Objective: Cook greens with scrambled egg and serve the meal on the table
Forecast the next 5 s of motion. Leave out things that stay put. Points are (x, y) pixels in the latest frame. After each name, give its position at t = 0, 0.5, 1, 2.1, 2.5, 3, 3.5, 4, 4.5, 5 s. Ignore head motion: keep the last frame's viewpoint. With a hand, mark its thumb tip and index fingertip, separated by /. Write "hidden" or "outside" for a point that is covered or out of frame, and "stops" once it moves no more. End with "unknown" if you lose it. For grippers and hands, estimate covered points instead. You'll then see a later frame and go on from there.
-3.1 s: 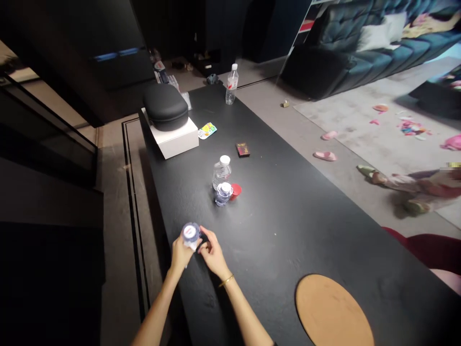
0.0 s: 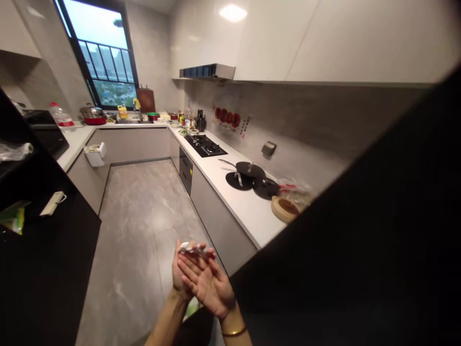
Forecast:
small crumpled white tissue: (193, 249) (198, 164) (172, 137) (185, 132) hidden hidden hidden hidden (159, 144) (164, 171)
blue-rimmed plate of chopped peppers: hidden hidden (187, 126) (187, 126) (189, 125) (189, 124) (186, 120) (184, 124) (182, 138) (192, 168)
blue-rimmed plate of bok choy: hidden (186, 129) (186, 129) (189, 129) (190, 130) (190, 129) (188, 127) (178, 129) (169, 144) (171, 174)
left hand: (183, 241)/(201, 253) (199, 164)/(196, 158) (171, 138)/(172, 139) (182, 124)/(183, 125) (186, 125)/(185, 126) (185, 124)/(185, 125) (183, 120)/(183, 121) (180, 122)/(181, 123) (181, 134)/(182, 137) (195, 160)/(196, 166)
right hand: (208, 254)/(189, 250) (198, 167)/(196, 169) (172, 135)/(171, 137) (187, 130)/(187, 132) (188, 130)/(187, 132) (188, 130)/(187, 131) (185, 128)/(183, 129) (174, 130)/(171, 132) (163, 144)/(161, 145) (166, 173)/(165, 173)

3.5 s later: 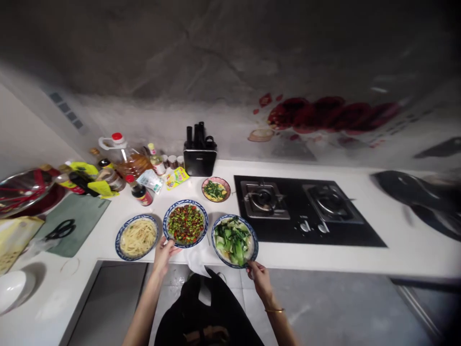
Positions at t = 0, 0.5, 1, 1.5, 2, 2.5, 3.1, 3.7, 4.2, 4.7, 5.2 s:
blue-rimmed plate of chopped peppers: (186, 224) (278, 276) outside outside outside hidden hidden hidden hidden hidden hidden
blue-rimmed plate of bok choy: (234, 240) outside outside outside hidden hidden hidden hidden hidden hidden hidden
left hand: (176, 240)/(172, 238) (268, 296)/(256, 286) outside outside outside unknown
right hand: (247, 259)/(251, 271) outside outside outside unknown

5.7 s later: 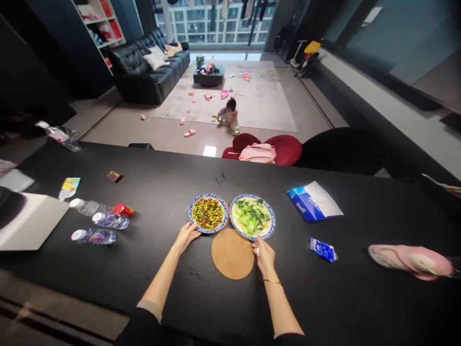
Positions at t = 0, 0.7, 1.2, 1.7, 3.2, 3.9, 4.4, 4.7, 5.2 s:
small crumpled white tissue: (257, 251) outside outside outside hidden hidden hidden hidden hidden
left hand: (196, 223)/(197, 221) outside outside outside unknown
right hand: (257, 236)/(255, 241) outside outside outside unknown

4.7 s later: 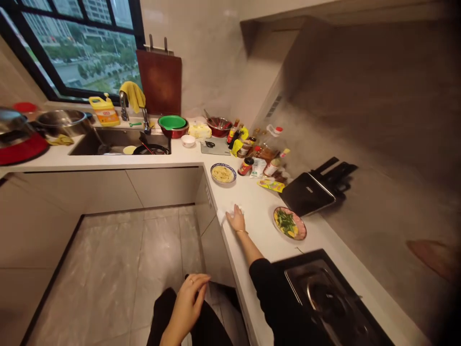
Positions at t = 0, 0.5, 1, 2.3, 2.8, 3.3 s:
white paper towel: (226, 213) (228, 241) hidden (74, 261) outside hidden
left hand: (204, 288)/(212, 281) (192, 215)/(196, 216) (211, 225)/(213, 228) (56, 274)/(63, 265) outside (54, 243)/(60, 246)
right hand: (229, 214)/(233, 206) (228, 235)/(224, 230) unknown

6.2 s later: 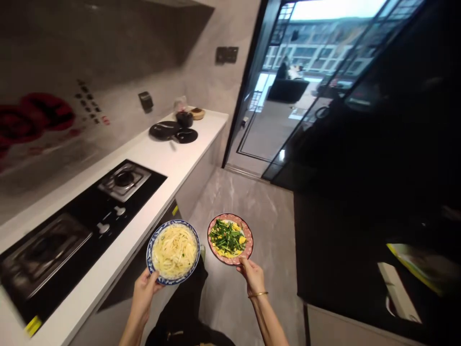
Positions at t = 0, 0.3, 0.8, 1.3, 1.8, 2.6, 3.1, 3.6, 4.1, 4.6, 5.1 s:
blue-rimmed plate of shredded potato: (174, 252) (228, 168) (269, 109) (281, 92) (326, 87) (447, 87) outside outside outside outside outside
pink plate of greens with scrambled egg: (230, 238) (259, 180) (283, 136) (294, 106) (344, 100) outside outside outside outside outside outside
left hand: (162, 269)/(161, 264) (217, 181)/(213, 183) (256, 124)/(253, 126) (272, 103)/(269, 106) (312, 96)/(307, 100) (422, 97)/(418, 100) outside outside outside outside outside
right hand: (237, 256)/(239, 261) (264, 193)/(264, 199) (284, 143)/(284, 148) (294, 112)/(294, 115) (341, 103)/(338, 107) (457, 115)/(451, 120) outside unknown

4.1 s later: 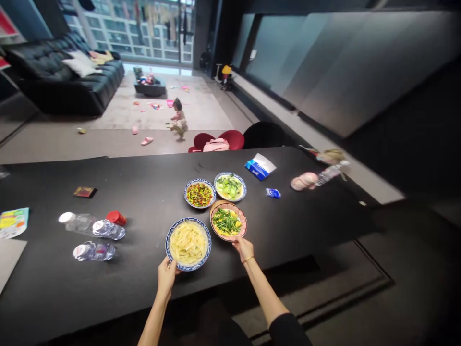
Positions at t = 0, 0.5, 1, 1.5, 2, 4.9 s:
blue-rimmed plate of shredded potato: (188, 244) (196, 224) (198, 158) (211, 162) (208, 161) hidden
left hand: (180, 258)/(178, 254) (189, 243)/(186, 243) (187, 171)/(186, 170) (202, 169)/(201, 170) (192, 190)/(194, 194) unknown
right hand: (233, 235)/(235, 237) (237, 223)/(236, 227) (249, 196)/(241, 202) (235, 164)/(231, 165) (213, 198)/(214, 203) unknown

